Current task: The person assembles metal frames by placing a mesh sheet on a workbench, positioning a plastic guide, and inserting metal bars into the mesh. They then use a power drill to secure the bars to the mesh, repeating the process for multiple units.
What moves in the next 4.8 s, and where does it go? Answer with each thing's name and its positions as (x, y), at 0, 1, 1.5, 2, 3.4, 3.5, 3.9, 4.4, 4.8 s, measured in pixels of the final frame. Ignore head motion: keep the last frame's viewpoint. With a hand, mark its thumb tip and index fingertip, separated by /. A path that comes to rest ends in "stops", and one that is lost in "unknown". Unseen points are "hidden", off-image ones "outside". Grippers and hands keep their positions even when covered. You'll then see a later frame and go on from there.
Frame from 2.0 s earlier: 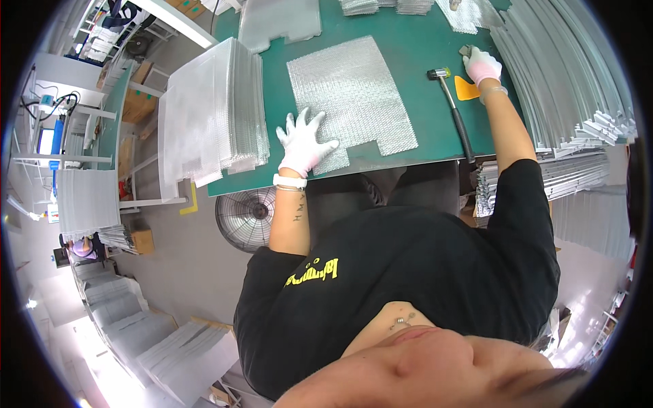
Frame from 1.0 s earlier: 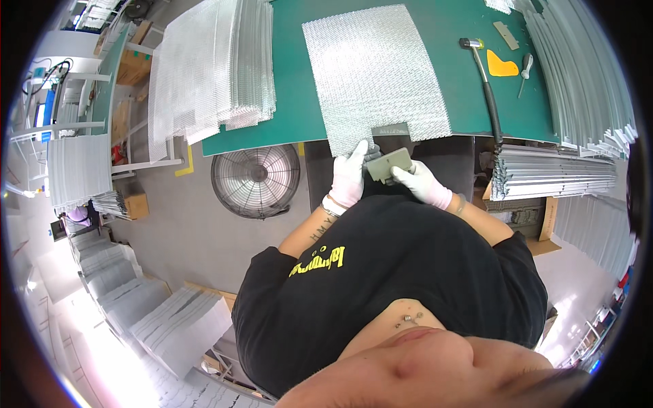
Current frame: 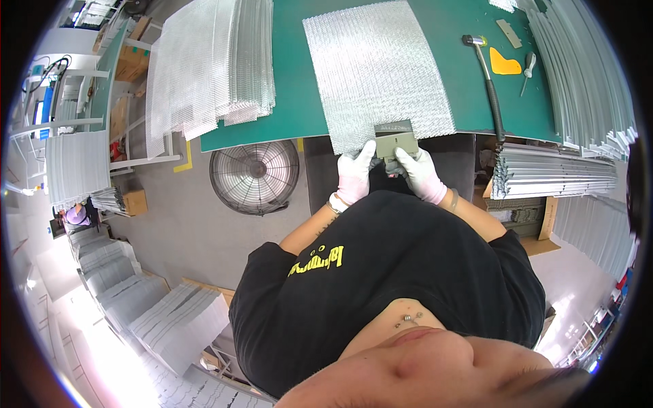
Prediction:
notched silver mesh sheet: (377, 74) (374, 76) (385, 66) (389, 88) (396, 70) stops
gray-green plastic guide: (396, 145) (387, 146) (414, 145) (431, 158) (413, 128) (413, 128) (410, 131) stops
left hand: (370, 143)/(376, 142) (382, 149)/(392, 144) (412, 118)/(425, 88) (427, 138)/(438, 109) (282, 39)/(303, 57) (298, 32)/(316, 46) (298, 9)/(314, 20) outside (362, 37)/(333, 12)
right hand: (397, 148)/(389, 151) (412, 137)/(408, 147) (423, 140)/(409, 142) (436, 143)/(429, 141) (501, 19)/(489, 42) (463, 18)/(453, 40) outside/(424, 10) outside (402, 23)/outside

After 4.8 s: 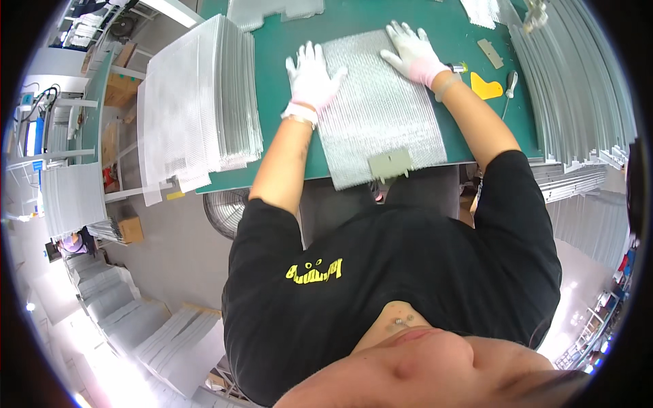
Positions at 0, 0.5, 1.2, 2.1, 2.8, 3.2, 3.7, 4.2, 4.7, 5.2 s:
notched silver mesh sheet: (374, 107) (361, 86) (362, 83) (367, 71) (367, 71) (367, 71) (369, 93) (376, 54) (386, 56) (390, 72)
gray-green plastic guide: (390, 163) (380, 152) (378, 156) (379, 121) (379, 121) (379, 121) (355, 153) (372, 111) (385, 107) (399, 123)
bendable aluminum frame strip: hidden hidden hidden hidden (392, 243) (449, 198) (435, 137) (439, 136) (449, 143) (455, 171)
left hand: (343, 69)/(314, 44) (361, 138)/(350, 102) (365, 146)/(353, 104) (397, 186)/(410, 162) (189, 233)/(244, 205) (326, 195)/(335, 180) (393, 156)/(402, 153) (419, 100)/(424, 95) (433, 97)/(435, 92) (443, 123)/(448, 116)
right hand: (382, 50)/(390, 24) (400, 127)/(392, 93) (387, 139)/(381, 100) (487, 199)/(489, 198) (572, 209)/(565, 194) (486, 68)/(469, 65) (436, 161)/(433, 143) (443, 161)/(437, 133) (451, 174)/(449, 146) (448, 111)/(443, 95)

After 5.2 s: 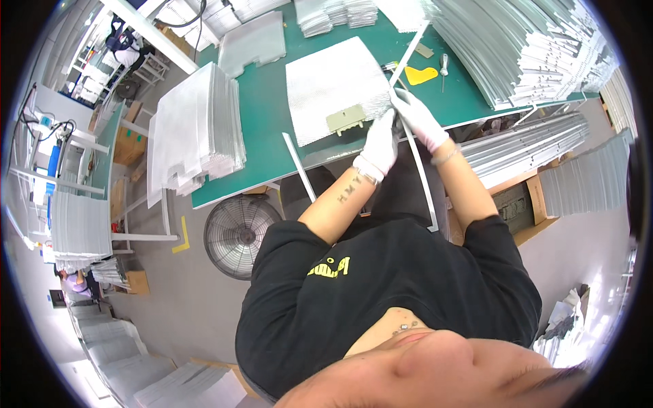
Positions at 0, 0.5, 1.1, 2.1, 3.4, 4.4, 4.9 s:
notched silver mesh sheet: (337, 88) (327, 94) (319, 86) outside outside (298, 57) (305, 83)
gray-green plastic guide: (346, 118) (338, 123) (339, 136) (299, 60) (292, 63) (304, 111) (305, 118)
bendable aluminum frame strip: (415, 153) (408, 159) (410, 167) (384, 90) (367, 90) (366, 88) (366, 63)
left hand: (387, 112)/(392, 108) (287, 128)/(289, 117) (284, 163)/(249, 135) (214, 105)/(200, 99) (234, 91)/(231, 87) (244, 101)/(237, 89) (239, 109)/(229, 92)
right hand: (388, 102)/(385, 95) (377, 104)/(374, 103) (392, 109)/(386, 104) (375, 27)/(381, 24) (360, 34)/(368, 38) (365, 38)/(364, 26) (374, 47)/(368, 34)

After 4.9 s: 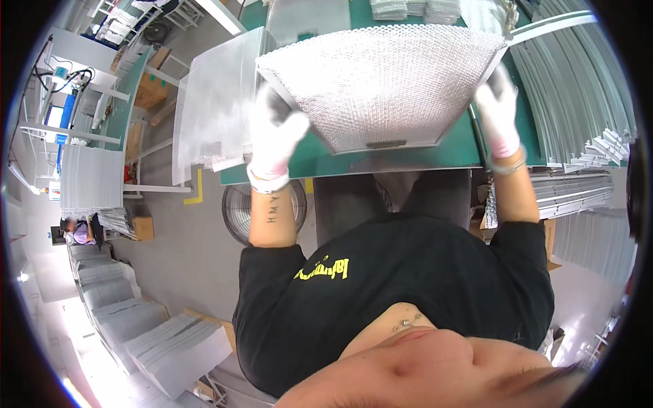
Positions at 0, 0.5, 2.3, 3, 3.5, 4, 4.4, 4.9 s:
notched silver mesh sheet: (383, 84) (417, 199) (419, 207) (410, 215) (412, 216) (412, 208) (413, 215) (419, 184)
gray-green plastic guide: (387, 144) (385, 138) (390, 139) (387, 145) (387, 145) (388, 141) (392, 137) (399, 130)
bendable aluminum frame strip: (466, 100) (466, 139) (469, 151) (465, 156) (466, 157) (465, 151) (465, 157) (473, 133)
left hand: (308, 108)/(294, 78) (317, 241)/(357, 225) (350, 204)/(368, 184) (338, 171)/(347, 156) (340, 158)/(345, 147) (353, 158)/(366, 143) (408, 155)/(414, 140) (334, 154)/(361, 151)
right hand: (473, 77)/(468, 55) (518, 195)/(516, 189) (516, 236)/(508, 197) (520, 251)/(509, 223) (515, 246)/(507, 218) (513, 244)/(506, 218) (507, 247)/(502, 216) (512, 177)/(506, 167)

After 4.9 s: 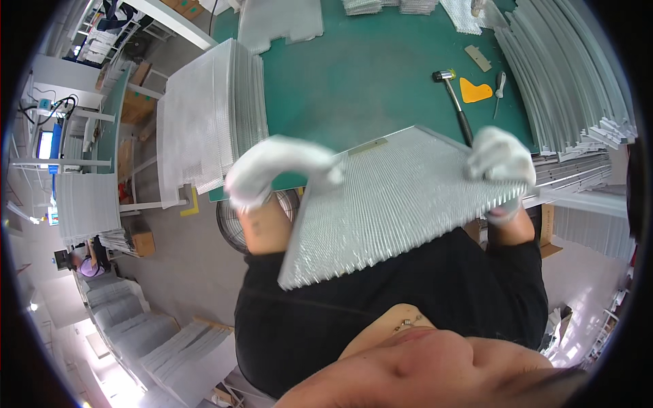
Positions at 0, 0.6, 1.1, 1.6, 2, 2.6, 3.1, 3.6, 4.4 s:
notched silver mesh sheet: (393, 202) (365, 112) (351, 95) (349, 126) (331, 130) (326, 116) (315, 127) (309, 136) (339, 110)
gray-green plastic guide: (366, 147) (361, 144) (359, 154) (357, 166) (338, 175) (335, 170) (326, 176) (320, 177) (346, 159)
bendable aluminum frame strip: (449, 141) (440, 109) outside (314, 93) (270, 91) (276, 65) (266, 81) (252, 102) (324, 56)
left hand: (302, 180)/(333, 169) (270, 143)/(260, 131) (259, 111)/(251, 109) (275, 124)/(263, 110) (269, 108)/(200, 112) (246, 97)/(215, 88) (242, 106)/(215, 103) (250, 116)/(224, 112) (266, 104)/(230, 92)
right hand: (496, 185)/(489, 174) (455, 69)/(462, 40) (460, 37)/outside (424, 79)/(404, 61) (374, 72)/(309, 69) (367, 58)/(306, 51) (305, 80)/(262, 68) (314, 92)/(262, 86) (370, 55)/(349, 12)

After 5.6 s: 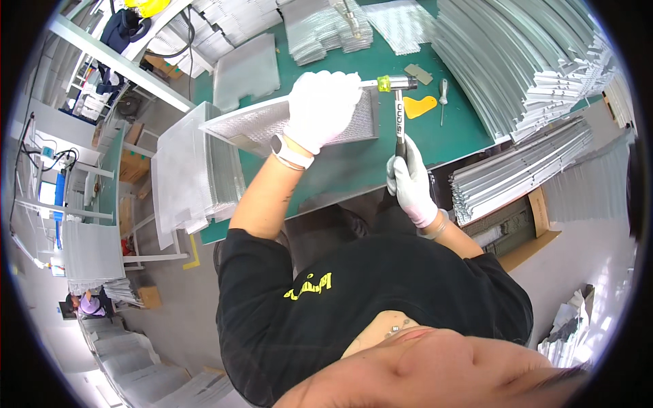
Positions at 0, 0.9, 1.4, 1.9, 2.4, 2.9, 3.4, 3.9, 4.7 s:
notched silver mesh sheet: (281, 124) (288, 120) (284, 121) (283, 117) (282, 117) (282, 118) (286, 111) stops
gray-green plastic guide: (243, 142) (240, 134) (240, 134) (240, 132) (241, 129) (244, 121) stops
bendable aluminum frame strip: (270, 104) (282, 94) (281, 96) (281, 92) (280, 90) (251, 89) (280, 86) stops
black-handled mallet: (400, 128) (450, 60) (415, 120) (413, 128) stops
power drill with gray screw feeder: (349, 14) (349, 14) (349, 14) (328, 22) (301, 34) (283, 35) (310, 13) (311, 16) (326, 23)
left hand: (356, 92)/(352, 84) (378, 85)/(364, 81) (384, 83)/(369, 85) (388, 84)/(368, 91) (381, 80)/(373, 80) (386, 85)/(379, 82) (377, 81)/(377, 71) (376, 89)/(376, 75) (354, 101)/(363, 84)
right hand: (403, 156)/(409, 130) (483, 108)/(466, 65) (430, 137)/(420, 113) unknown

